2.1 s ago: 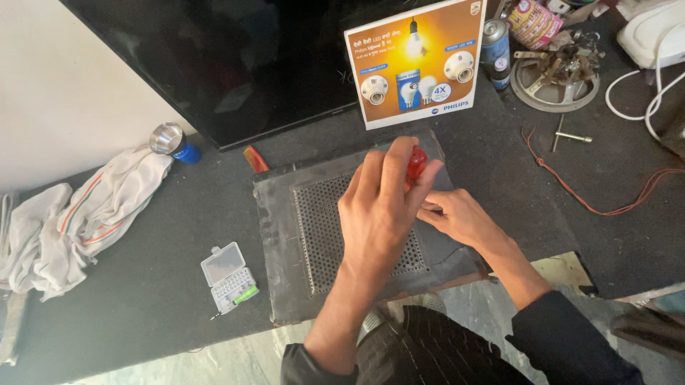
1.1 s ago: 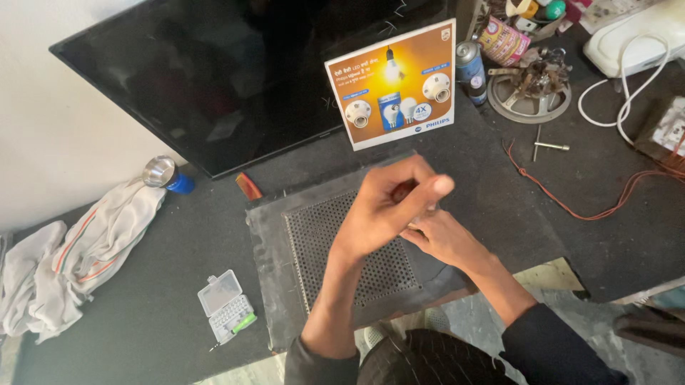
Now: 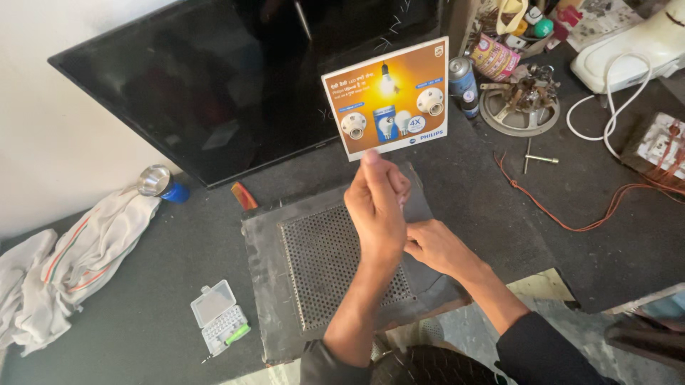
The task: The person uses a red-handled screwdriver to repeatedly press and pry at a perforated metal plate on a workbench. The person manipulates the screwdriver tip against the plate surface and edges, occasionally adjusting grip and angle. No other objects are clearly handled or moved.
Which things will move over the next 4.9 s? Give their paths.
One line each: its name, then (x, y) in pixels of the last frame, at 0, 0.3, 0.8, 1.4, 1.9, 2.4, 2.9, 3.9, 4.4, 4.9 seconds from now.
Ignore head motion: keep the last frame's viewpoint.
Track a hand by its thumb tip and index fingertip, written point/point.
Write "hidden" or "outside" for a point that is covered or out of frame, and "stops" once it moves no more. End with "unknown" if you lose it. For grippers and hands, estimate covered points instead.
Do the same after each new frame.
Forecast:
red-handled screwdriver: (392, 192) (398, 218) (402, 189) (396, 190) (394, 189) (396, 199) (391, 208) (387, 204) (388, 204) (386, 211)
left hand: (371, 160)/(398, 188) (424, 170)/(411, 209) (402, 163)/(413, 191) (418, 186)/(392, 169) (410, 195)/(390, 169) (415, 200)/(385, 173) (412, 205)/(388, 179) (416, 193)/(403, 171) (417, 204)/(403, 174) (425, 211)/(410, 176)
right hand: (401, 244)/(405, 238) (393, 243)/(395, 239) (404, 244)/(409, 239) (394, 242)/(400, 237) (394, 243)/(391, 233) (396, 243)/(395, 235) (396, 243)/(398, 234) (395, 240)/(395, 231) (396, 240)/(396, 230) (395, 241)/(401, 234)

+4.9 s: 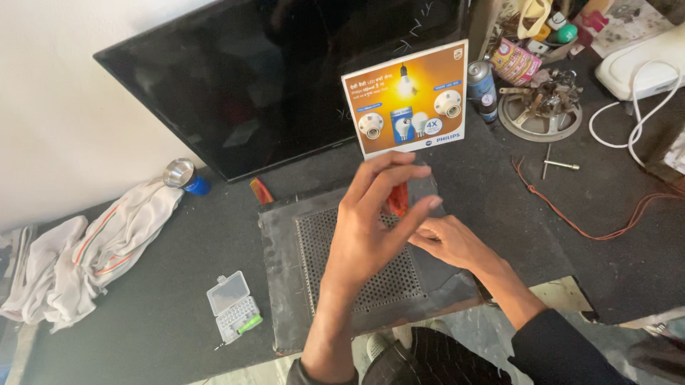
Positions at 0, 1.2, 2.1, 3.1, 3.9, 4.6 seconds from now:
red-handled screwdriver: (398, 201) (398, 195) (377, 200) (381, 176) (376, 120) (377, 112)
left hand: (437, 202)/(423, 167) (422, 199)/(403, 174) (373, 178)/(350, 160) (379, 182)/(365, 145) (381, 130)/(372, 96) (382, 123)/(372, 89)
right hand: (407, 237)/(413, 232) (405, 237)/(400, 232) (426, 249)/(425, 242) (401, 209)/(400, 198) (394, 185)/(396, 176) (393, 187)/(394, 180)

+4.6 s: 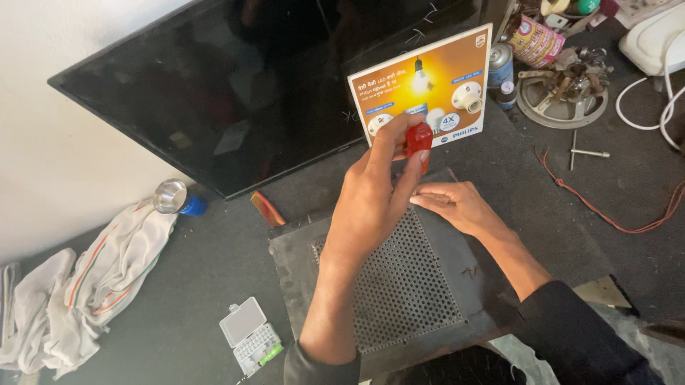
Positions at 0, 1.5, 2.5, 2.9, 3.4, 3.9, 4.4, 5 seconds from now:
red-handled screwdriver: (420, 144) (430, 165) (413, 159) (387, 164) (437, 148) (436, 145) (412, 148) (420, 143)
left hand: (426, 157)/(412, 116) (426, 170)/(426, 128) (418, 152)/(393, 123) (390, 149)/(350, 127) (431, 150)/(437, 114) (447, 158)/(436, 122) (459, 130)/(431, 142) (416, 106)/(420, 120)
right hand: (418, 202)/(416, 192) (417, 202)/(416, 196) (411, 200)/(412, 193) (406, 199)/(405, 190) (413, 200)/(413, 194) (414, 201)/(418, 198) (411, 202)/(409, 195) (427, 190)/(429, 182)

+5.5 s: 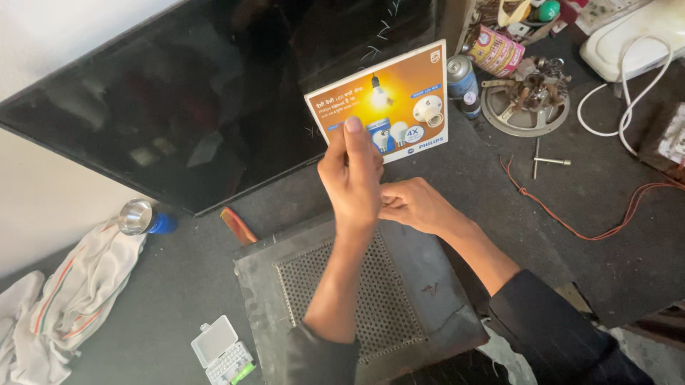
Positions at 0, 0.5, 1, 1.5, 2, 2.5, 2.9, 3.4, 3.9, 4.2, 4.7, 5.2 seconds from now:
red-handled screwdriver: (364, 166) (373, 196) (380, 167) (358, 167) (357, 165) (357, 176) (353, 158) (366, 161) (360, 175) (363, 163) (387, 166) (385, 166)
left hand: (352, 125)/(370, 153) (406, 142)/(386, 172) (397, 133)/(398, 159) (358, 133)/(378, 160) (374, 136)/(380, 168) (362, 183)/(372, 151) (371, 159)/(356, 142) (385, 169)/(361, 143) (377, 186)/(368, 149) (385, 166)/(359, 147) (389, 182)/(380, 145) (382, 182)/(378, 145)

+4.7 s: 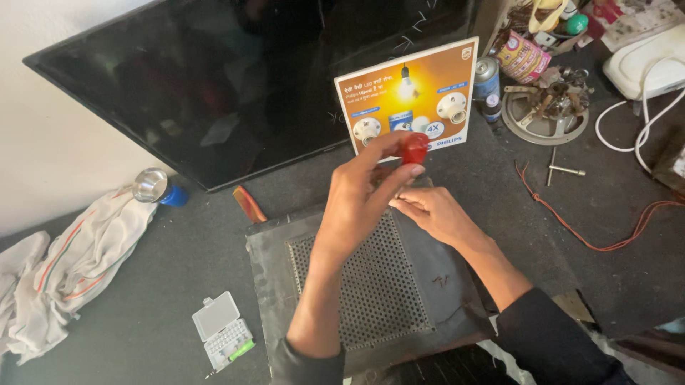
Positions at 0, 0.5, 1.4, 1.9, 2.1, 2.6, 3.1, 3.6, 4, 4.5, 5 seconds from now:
red-handled screwdriver: (413, 155) (410, 155) (380, 150) (373, 158) (384, 156) (384, 164) (377, 161) (388, 159) (380, 166) (388, 168) (360, 181)
left hand: (413, 171)/(408, 133) (406, 171)/(405, 133) (405, 151)/(367, 125) (402, 153)/(367, 111) (397, 171)/(385, 133) (402, 180)/(392, 141) (402, 168)/(382, 131) (407, 171)/(385, 131) (408, 170)/(389, 133) (413, 173)/(385, 143) (392, 166)/(349, 163)
right hand: (395, 203)/(398, 198) (395, 203)/(393, 199) (391, 206)/(392, 197) (389, 206)/(388, 197) (391, 203)/(385, 194) (390, 207)/(387, 197) (390, 207)/(386, 196) (392, 207)/(390, 200) (391, 209)/(393, 199) (389, 214)/(391, 205) (391, 209)/(389, 198)

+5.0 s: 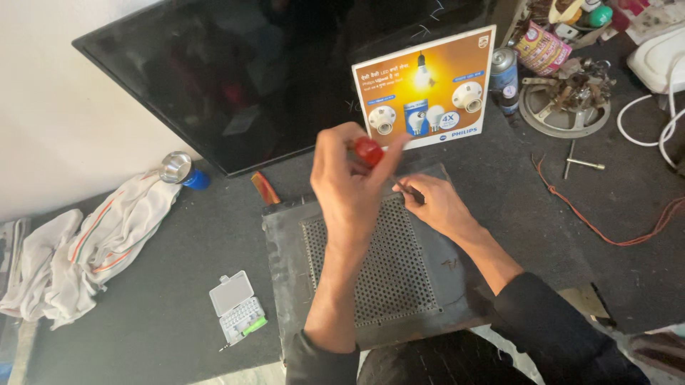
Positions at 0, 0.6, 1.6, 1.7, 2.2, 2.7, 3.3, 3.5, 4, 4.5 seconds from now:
red-handled screwdriver: (372, 155) (363, 171) (356, 202) (353, 203) (313, 211) (315, 180) (306, 169) (307, 161) (308, 161) (306, 168)
left hand: (403, 141)/(363, 137) (357, 125)/(336, 139) (334, 148)/(338, 165) (331, 152)/(336, 168) (287, 165)/(291, 177) (332, 188)/(314, 159) (322, 177)/(302, 149) (324, 172)/(301, 143) (325, 173)/(303, 141) (322, 182)/(304, 150)
right hand: (402, 195)/(400, 185) (429, 238)/(422, 223) (442, 254)/(439, 248) (444, 244)/(437, 240) (371, 250)/(367, 239) (350, 210)/(345, 193) (350, 212)/(352, 203) stops

